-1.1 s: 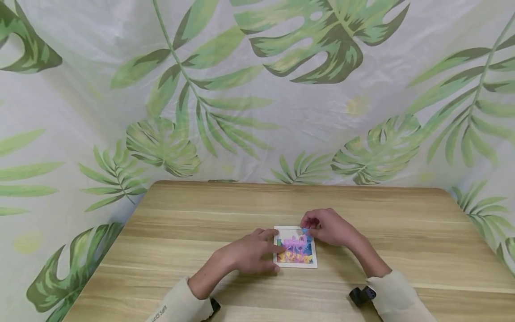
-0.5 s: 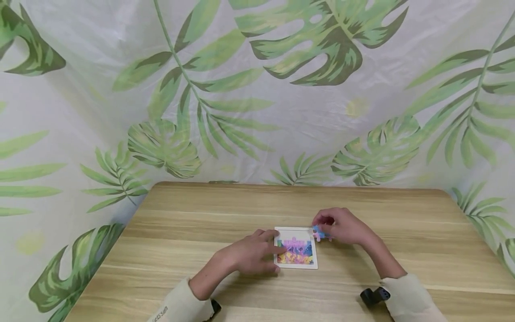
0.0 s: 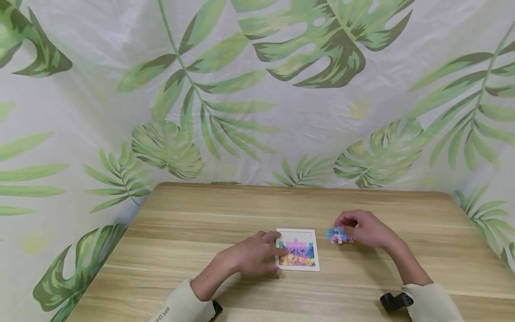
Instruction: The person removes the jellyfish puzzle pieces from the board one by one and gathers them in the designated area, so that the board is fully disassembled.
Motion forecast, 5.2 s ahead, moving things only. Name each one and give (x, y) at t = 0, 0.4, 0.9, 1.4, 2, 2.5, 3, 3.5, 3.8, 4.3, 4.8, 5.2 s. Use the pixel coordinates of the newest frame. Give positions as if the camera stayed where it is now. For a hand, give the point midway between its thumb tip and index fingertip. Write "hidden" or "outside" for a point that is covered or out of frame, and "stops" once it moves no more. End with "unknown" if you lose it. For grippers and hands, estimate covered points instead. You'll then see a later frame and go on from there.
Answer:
light blue and pink corner puzzle piece: (340, 236) (355, 237) (366, 240) (363, 238) stops
right hand: (326, 227) (341, 231) (351, 234) (348, 232) (349, 233) (351, 234) (342, 231) (318, 233) (304, 235) (288, 240) (284, 242) (279, 243)

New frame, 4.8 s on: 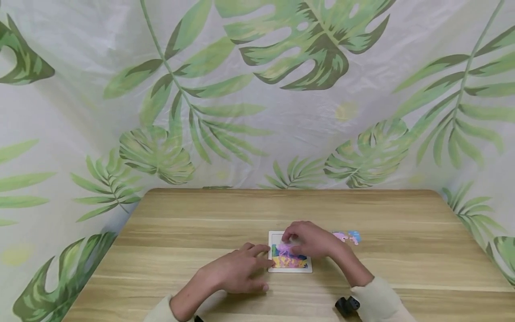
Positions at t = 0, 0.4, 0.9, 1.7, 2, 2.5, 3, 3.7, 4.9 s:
green and purple edge puzzle piece: (278, 250) (278, 250) (278, 250) (278, 249) (284, 248) (299, 248) (314, 249) (330, 251) (327, 252)
right hand: (277, 245) (272, 246) (272, 246) (270, 243) (275, 242) (289, 242) (304, 243) (319, 245) (317, 249)

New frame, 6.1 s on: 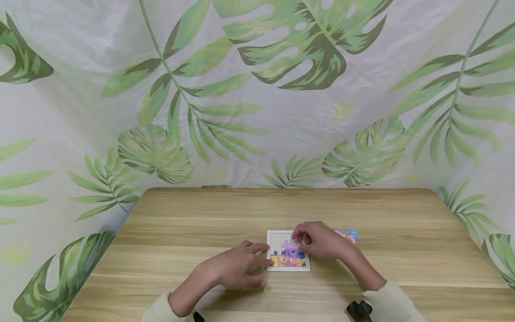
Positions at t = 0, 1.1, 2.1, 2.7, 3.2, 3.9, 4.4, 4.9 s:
pink center puzzle piece: (287, 249) (287, 247) (290, 245) (303, 247) (315, 249) (333, 249) (343, 250) (339, 251)
right hand: (286, 243) (279, 245) (282, 240) (296, 240) (305, 241) (324, 242) (332, 245) (329, 243)

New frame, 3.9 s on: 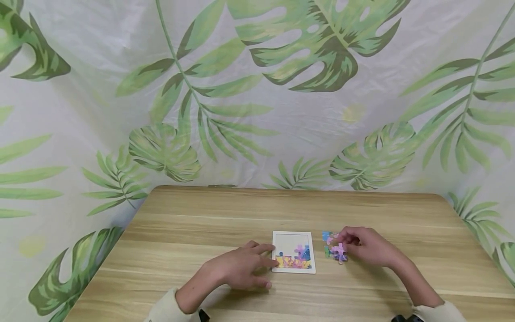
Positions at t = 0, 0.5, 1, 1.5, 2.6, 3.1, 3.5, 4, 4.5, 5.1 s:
right hand: (330, 245) (338, 247) (335, 246) (337, 251) (325, 247) (310, 246) (301, 248) (296, 249) stops

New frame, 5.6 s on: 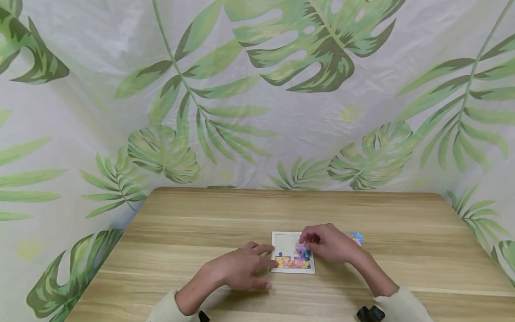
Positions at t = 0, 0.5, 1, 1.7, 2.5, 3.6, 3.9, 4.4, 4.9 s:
pink and dark blue edge puzzle piece: (303, 250) (312, 251) (333, 251) (354, 255) (364, 254) (361, 253) (360, 253) (360, 253) hidden
right hand: (294, 244) (301, 245) (322, 246) (342, 248) (350, 249) (350, 250) (351, 250) (348, 250) (332, 248)

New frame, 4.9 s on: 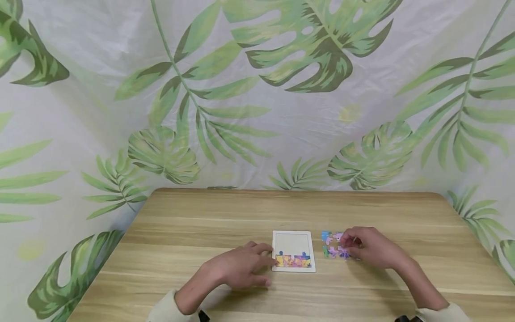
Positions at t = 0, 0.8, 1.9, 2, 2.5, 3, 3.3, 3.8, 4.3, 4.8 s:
yellow corner puzzle piece with blue tab: (281, 260) (281, 260) (281, 260) (281, 260) (280, 260) (280, 260) (280, 259) (280, 260) (286, 260) (302, 259)
right hand: (333, 248) (298, 251) (275, 256) (275, 256) (273, 256) (273, 257) (273, 254) (273, 252) (277, 252) (292, 251)

